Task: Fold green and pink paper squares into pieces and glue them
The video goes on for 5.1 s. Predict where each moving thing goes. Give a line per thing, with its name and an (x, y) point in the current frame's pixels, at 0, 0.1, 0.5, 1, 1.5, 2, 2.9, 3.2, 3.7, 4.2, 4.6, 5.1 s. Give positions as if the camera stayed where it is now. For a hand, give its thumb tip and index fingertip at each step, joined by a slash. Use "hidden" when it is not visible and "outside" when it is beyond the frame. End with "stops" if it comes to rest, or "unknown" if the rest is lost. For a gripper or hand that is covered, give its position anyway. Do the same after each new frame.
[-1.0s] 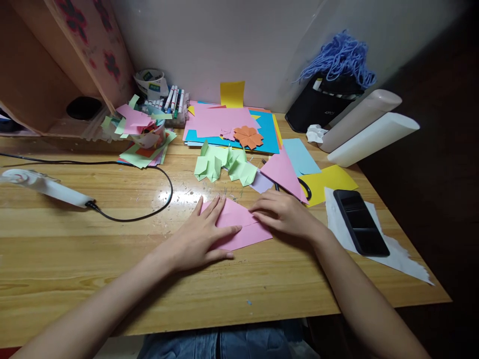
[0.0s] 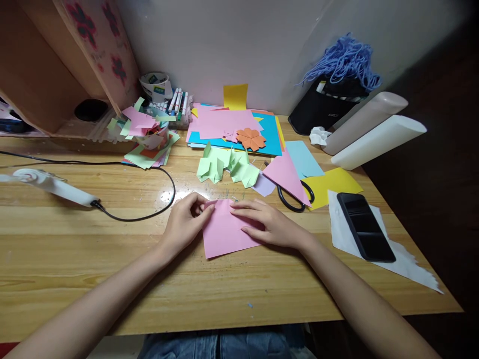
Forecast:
left hand: (212, 208)/(209, 210) (214, 209)/(214, 208) (213, 222)/(231, 206) (219, 224)/(237, 211) (220, 227)/(236, 213) (222, 227)/(237, 214) (225, 224)/(237, 207) (224, 223)/(236, 206) (225, 226)/(238, 210) (229, 230)/(241, 215) (233, 233)/(241, 216) (225, 216)/(236, 206)
right hand: (246, 228)/(230, 212) (246, 228)/(229, 212) (244, 226)/(228, 212) (242, 223)/(229, 213) (238, 221)/(230, 212) (239, 217)/(231, 206) (240, 217)/(229, 203) stops

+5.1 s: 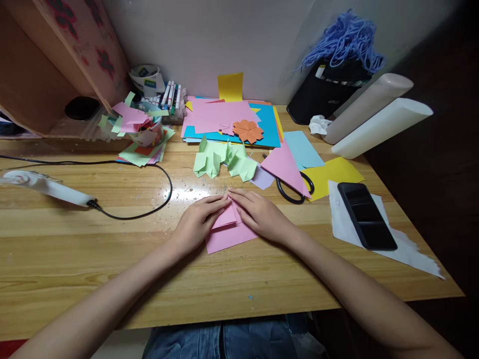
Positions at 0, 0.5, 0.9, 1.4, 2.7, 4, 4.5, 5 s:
left hand: (222, 211)/(234, 201) (226, 217)/(236, 203) (237, 234)/(233, 205) (211, 221)/(232, 198) (230, 236)/(227, 215) (239, 241)/(226, 209) (230, 229)/(218, 215) (221, 222)/(215, 221)
right hand: (240, 209)/(226, 195) (240, 209)/(227, 196) (240, 208)/(227, 194) (243, 210)/(227, 200) (241, 211)/(227, 206) (239, 209)/(228, 203) (244, 204)/(235, 200) (236, 224)/(221, 219)

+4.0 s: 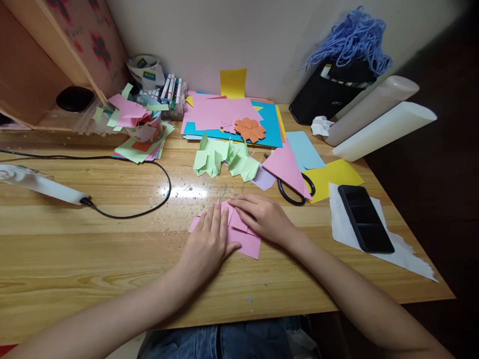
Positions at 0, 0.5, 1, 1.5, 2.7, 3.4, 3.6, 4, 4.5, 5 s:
pink origami paper: (232, 230) (233, 228) (233, 229) (233, 228) (233, 226) (233, 211) (232, 204) stops
left hand: (239, 243)/(226, 210) (230, 230)/(218, 215) (221, 223)/(215, 222) (218, 221)/(224, 203) (223, 214)/(214, 218) (222, 223)/(232, 220) (225, 221)/(229, 218) (223, 208)/(216, 215) (221, 204)/(213, 211) (222, 203)/(211, 210)
right hand: (240, 210)/(229, 203) (245, 205)/(236, 201) (237, 225)/(222, 220) (241, 213)/(226, 207) (238, 214)/(235, 192) (250, 215)/(246, 218) (249, 217)/(249, 218) (242, 206)/(249, 211) (241, 202)/(248, 208) (240, 203)/(245, 206)

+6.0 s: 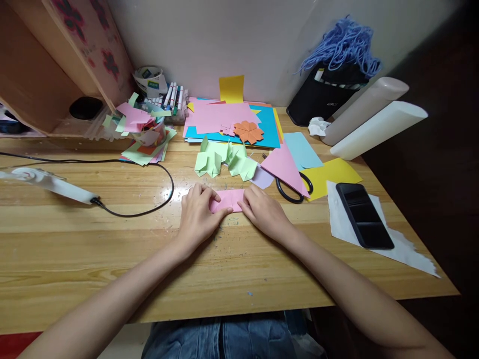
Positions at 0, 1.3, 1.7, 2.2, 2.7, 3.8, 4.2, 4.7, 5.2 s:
pink origami paper: (228, 200) (231, 201) (235, 201) (238, 206) (233, 220) (231, 225) (230, 226) (230, 229) (233, 227)
left hand: (231, 209)/(219, 202) (219, 207)/(225, 201) (230, 217)/(236, 198) (228, 210)/(228, 210) (227, 206)/(228, 215) (230, 215)/(232, 213) (234, 215)/(232, 217) (233, 217)/(228, 223) (235, 217)/(233, 221)
right hand: (240, 202)/(244, 203) (251, 207)/(239, 198) (252, 211)/(242, 205) (249, 199)/(244, 201) (250, 208)/(241, 202) (246, 211)/(236, 207) (240, 210)/(237, 216) (235, 217)/(234, 218) (237, 209)/(236, 215)

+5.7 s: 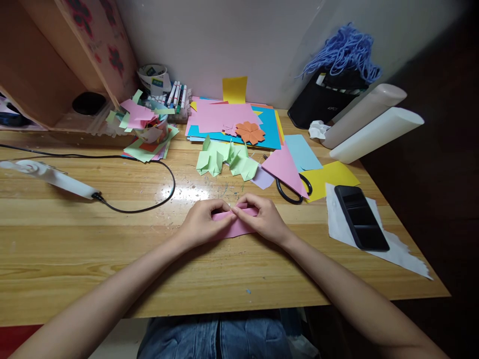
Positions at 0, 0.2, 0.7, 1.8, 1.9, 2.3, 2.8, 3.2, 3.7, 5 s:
left hand: (233, 215)/(233, 219) (234, 215)/(232, 219) (231, 206)/(232, 207) (230, 206)/(230, 214) (231, 206)/(230, 214) (235, 212)/(232, 211) (235, 214)/(230, 202) stops
right hand: (235, 210)/(237, 213) (235, 210)/(238, 214) (240, 202)/(243, 206) (234, 212)/(235, 213) (234, 212)/(235, 214) (236, 213)/(237, 216) (238, 211)/(237, 214) stops

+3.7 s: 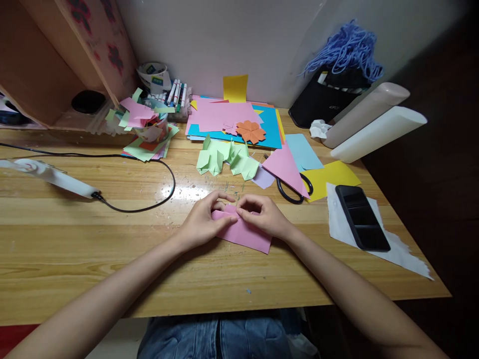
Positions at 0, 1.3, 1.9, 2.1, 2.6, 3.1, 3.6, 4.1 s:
pink origami paper: (242, 228) (240, 224) (238, 224) (238, 224) (237, 222) (237, 224) (236, 214) (239, 228)
left hand: (237, 217)/(234, 202) (233, 213)/(232, 200) (232, 209)/(232, 198) (230, 208)/(232, 197) (235, 213)/(233, 201) (233, 214)/(236, 203) (228, 204)/(229, 198) (237, 213)/(235, 218)
right hand: (239, 211)/(238, 216) (237, 209)/(240, 213) (236, 210)/(238, 215) (237, 210)/(238, 214) (236, 211)/(237, 216) (238, 212)/(236, 217) (245, 199)/(245, 205) (244, 200)/(244, 199)

